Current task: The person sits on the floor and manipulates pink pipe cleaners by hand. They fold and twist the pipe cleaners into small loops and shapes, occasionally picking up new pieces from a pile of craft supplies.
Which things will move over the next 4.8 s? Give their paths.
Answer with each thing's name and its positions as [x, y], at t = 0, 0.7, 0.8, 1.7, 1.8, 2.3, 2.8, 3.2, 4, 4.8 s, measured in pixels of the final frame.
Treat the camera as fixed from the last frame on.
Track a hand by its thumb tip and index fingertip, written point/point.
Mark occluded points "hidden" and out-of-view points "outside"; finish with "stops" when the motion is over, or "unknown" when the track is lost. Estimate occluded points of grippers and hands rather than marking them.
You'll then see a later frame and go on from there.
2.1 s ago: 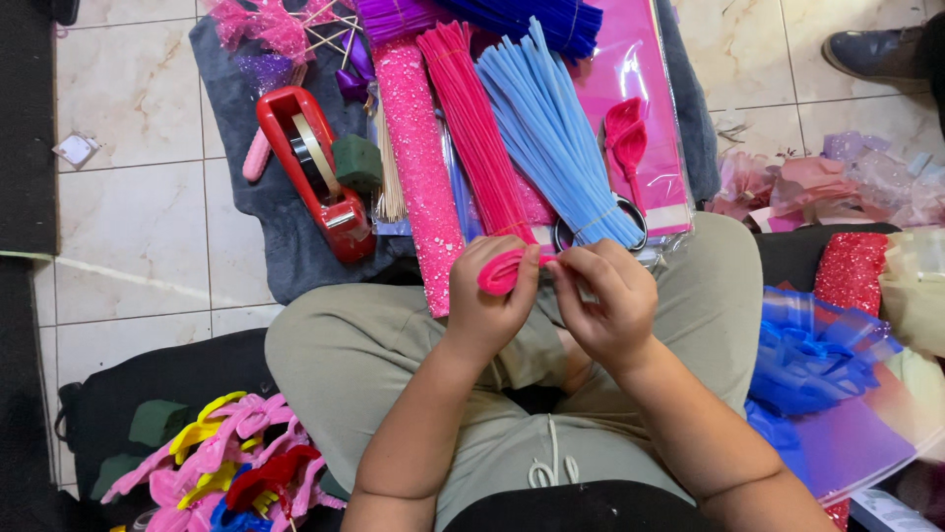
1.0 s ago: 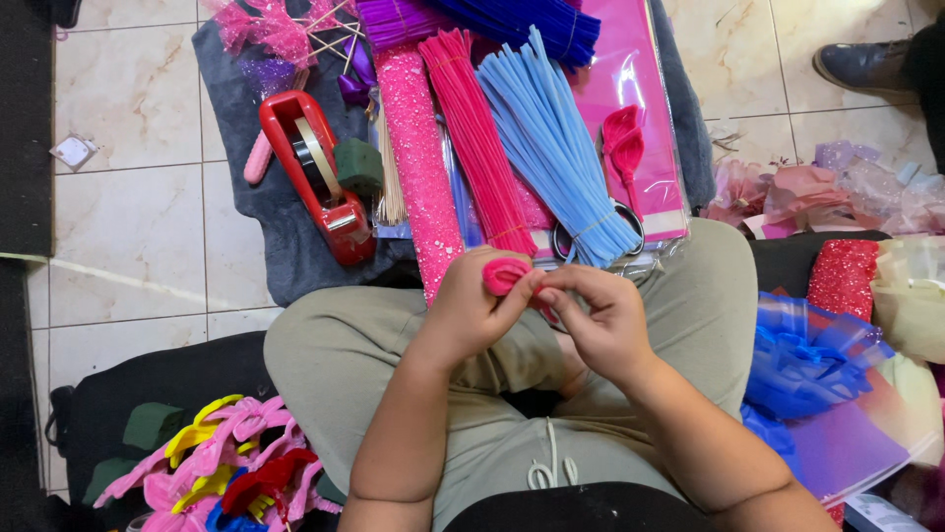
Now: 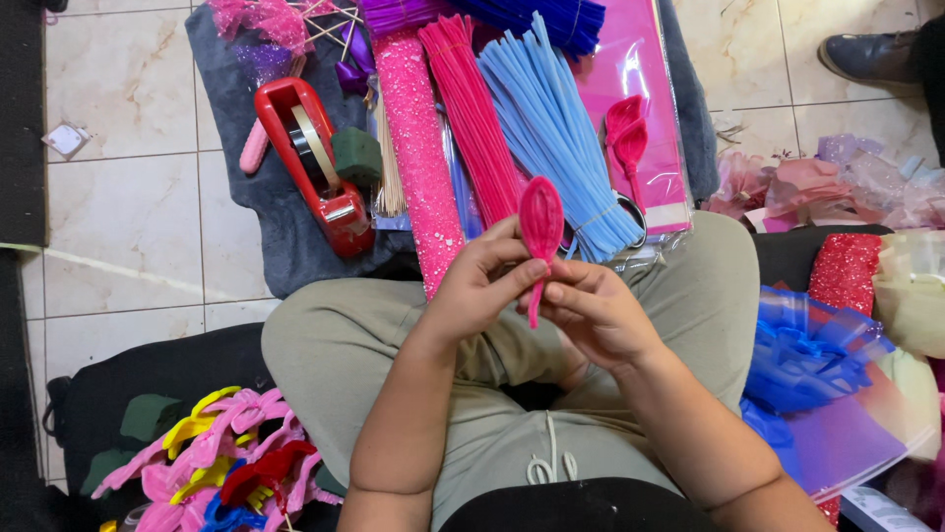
pink pipe cleaner petal: [540, 225] [560, 254] [556, 251] [534, 280] [536, 284] [542, 285] [545, 286] [546, 275] [557, 253] [557, 238]
left hand: [544, 262]/[550, 274] [546, 277]/[526, 302] [546, 274]/[519, 299] [516, 292]/[484, 309] [520, 297]/[488, 313] [523, 302]/[491, 315] [528, 304]/[493, 317] [529, 293]/[496, 311] [544, 269]/[520, 297] [549, 265]/[520, 294]
right hand: [543, 288]/[532, 278] [530, 256]/[518, 240] [537, 247]/[524, 230] [556, 283]/[559, 268] [560, 289]/[565, 277] [563, 298]/[565, 263] [572, 295]/[565, 277] [572, 290]/[560, 248] [542, 266]/[529, 218] [552, 238]/[540, 216]

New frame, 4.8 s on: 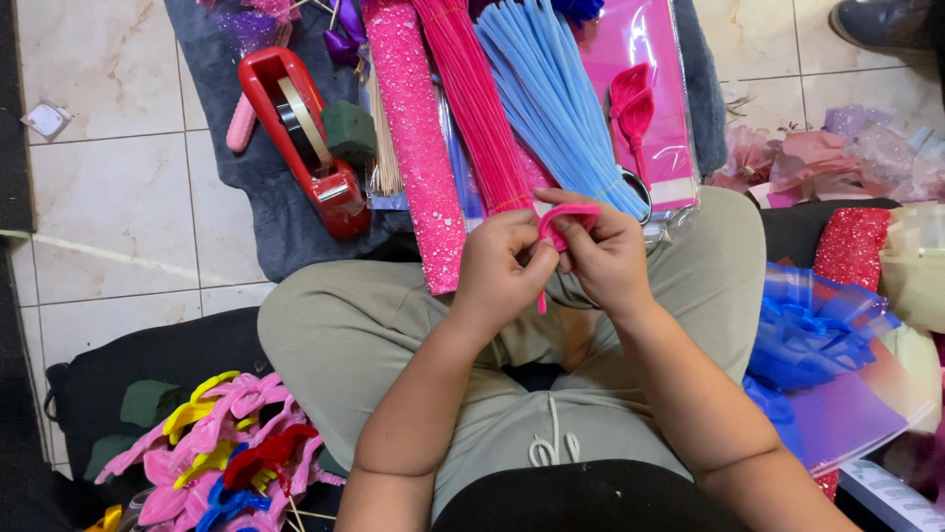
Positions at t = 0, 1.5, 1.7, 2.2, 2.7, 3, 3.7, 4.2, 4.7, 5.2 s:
pink pipe cleaner petal: [563, 214] [550, 187] [591, 159] [628, 99] stops
left hand: [553, 244]/[523, 273] [563, 205]/[577, 224] [561, 210]/[562, 185] [518, 210]/[498, 177] [508, 225]/[494, 160] [508, 228]/[494, 161] stops
right hand: [556, 215]/[543, 192] [547, 248]/[547, 245] [594, 217]/[587, 214] [647, 153]/[651, 144] [533, 227]/[530, 209] [527, 228]/[524, 209] [522, 225]/[524, 206] [526, 228]/[527, 205] [537, 219]/[530, 204] [521, 228]/[522, 206]

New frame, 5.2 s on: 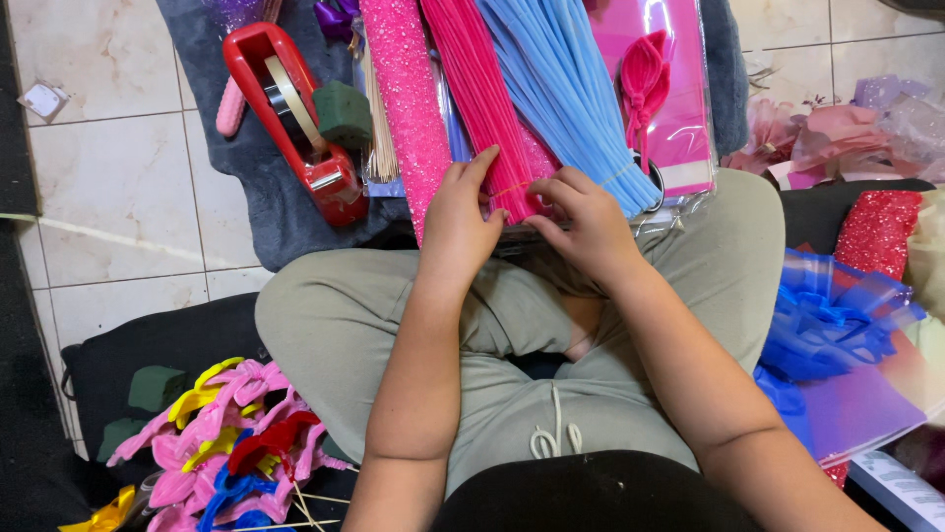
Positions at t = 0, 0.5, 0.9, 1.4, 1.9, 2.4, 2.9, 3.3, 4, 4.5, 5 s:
small bunch of pink pipe cleaners: hidden hidden hidden [568, 251] [677, 206] [493, 114] [495, 117] [485, 127] [481, 131] [498, 144] [467, 248]
left hand: [504, 215]/[497, 148] [513, 210]/[520, 160] [507, 192]/[514, 158] [506, 185]/[517, 144] [527, 190]/[514, 154] [516, 159]/[501, 155] [499, 164]/[497, 168] [507, 163]/[495, 168] [488, 151]/[487, 152] [503, 163]/[501, 169] [387, 136]/[398, 129]
right hand: [525, 215]/[527, 191] [526, 198]/[511, 195] [528, 218]/[521, 213] [676, 396]/[673, 379] [797, 400]/[818, 413] [541, 236]/[530, 226] [547, 233]/[535, 226] [530, 244]/[524, 233] [565, 213]/[564, 206] [526, 217]/[501, 218] [545, 352]/[534, 342]

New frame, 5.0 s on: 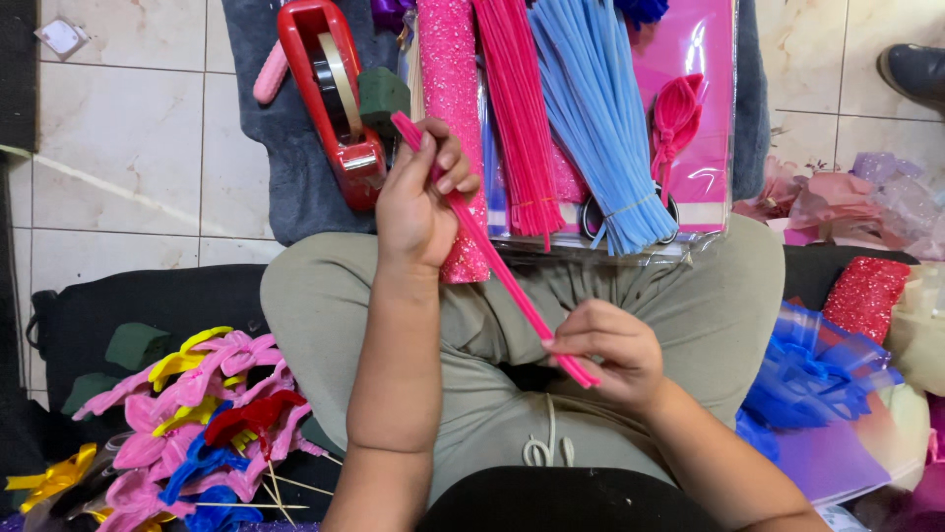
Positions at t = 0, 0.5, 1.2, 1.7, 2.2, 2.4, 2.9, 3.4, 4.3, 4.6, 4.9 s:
small bunch of pink pipe cleaners: [492, 254] [509, 285] [518, 249] [522, 247] [527, 252] [525, 252] [501, 240] [529, 238] [514, 227] [518, 235] [511, 236]
left hand: [429, 134]/[441, 129] [454, 142]/[479, 182] [504, 168]/[569, 195] [511, 181]/[573, 214] [541, 200]/[578, 208] [532, 189]/[576, 205] [445, 157]/[482, 194] [510, 173]/[563, 186] [493, 169]/[535, 195] [497, 171]/[536, 203] [492, 169]/[529, 207]
right hand: [555, 367]/[544, 355] [543, 322]/[533, 326] [521, 237]/[511, 242] [520, 235]/[516, 237] [527, 231]/[517, 241] [532, 231]/[522, 234] [577, 276]/[506, 281] [541, 286]/[568, 214] [538, 258]/[526, 275] [537, 274]/[533, 291] [529, 283]/[522, 297]

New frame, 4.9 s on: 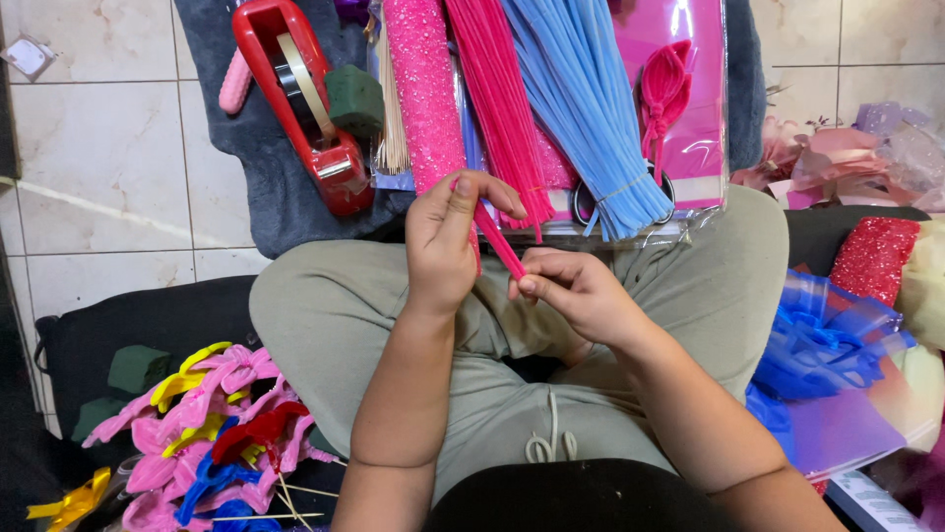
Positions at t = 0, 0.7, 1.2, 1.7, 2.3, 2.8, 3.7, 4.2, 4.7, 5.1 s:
small bunch of pink pipe cleaners: [495, 236] [477, 236] [476, 233] [473, 245] [479, 260] [486, 260] [520, 237] [525, 234] [470, 265] [436, 214]
left hand: [465, 172]/[508, 207] [437, 163]/[473, 208] [428, 162]/[464, 206] [439, 165]/[471, 211] [447, 161]/[478, 202] [467, 169]/[512, 201] [500, 228]/[540, 263] [531, 233]/[533, 260] [463, 196]/[467, 254] [397, 154]/[427, 195]
right hand: [519, 281]/[514, 295] [508, 278]/[501, 305] [514, 271]/[497, 282] [486, 299]/[506, 329] [507, 295]/[490, 284] [499, 291]/[487, 277] [511, 250]/[528, 273] [524, 245]/[525, 267] [505, 267]/[490, 286] [516, 190]/[524, 174]

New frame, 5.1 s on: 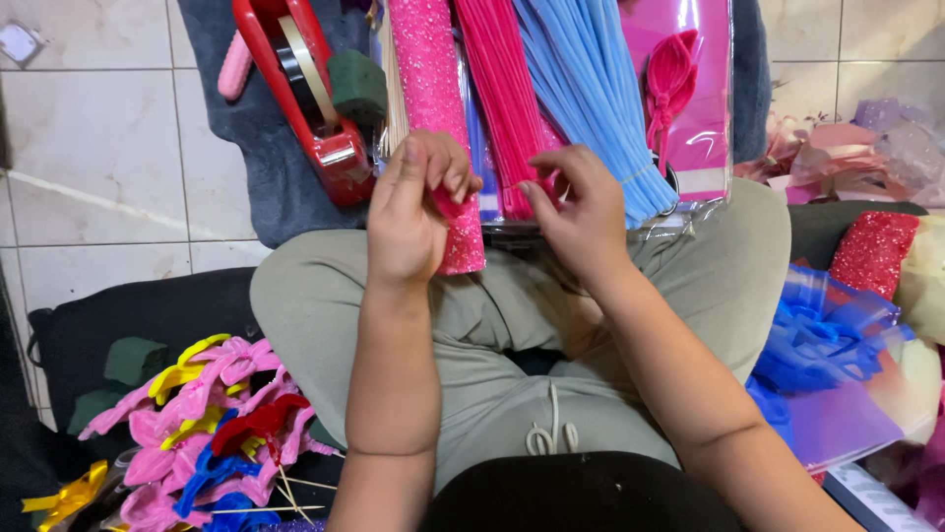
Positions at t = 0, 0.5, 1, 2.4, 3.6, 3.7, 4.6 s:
small bunch of pink pipe cleaners: [444, 199] [395, 191] [393, 213] [479, 228] [393, 186] [397, 187] [381, 207]
single pink pipe cleaner: hidden [524, 180] [573, 241] [575, 247] [452, 195] [453, 197] [445, 262]
left hand: [406, 137]/[436, 181] [346, 139]/[384, 175] [357, 153]/[380, 206] [489, 218]/[514, 230] [335, 140]/[361, 170] [338, 141]/[364, 171] [327, 132]/[354, 179]
right hand: [523, 178]/[532, 162] [631, 210]/[619, 196] [749, 240]/[745, 238] [720, 248]/[698, 251] [490, 303]/[483, 288] [479, 303]/[476, 291] [495, 334]/[492, 333]

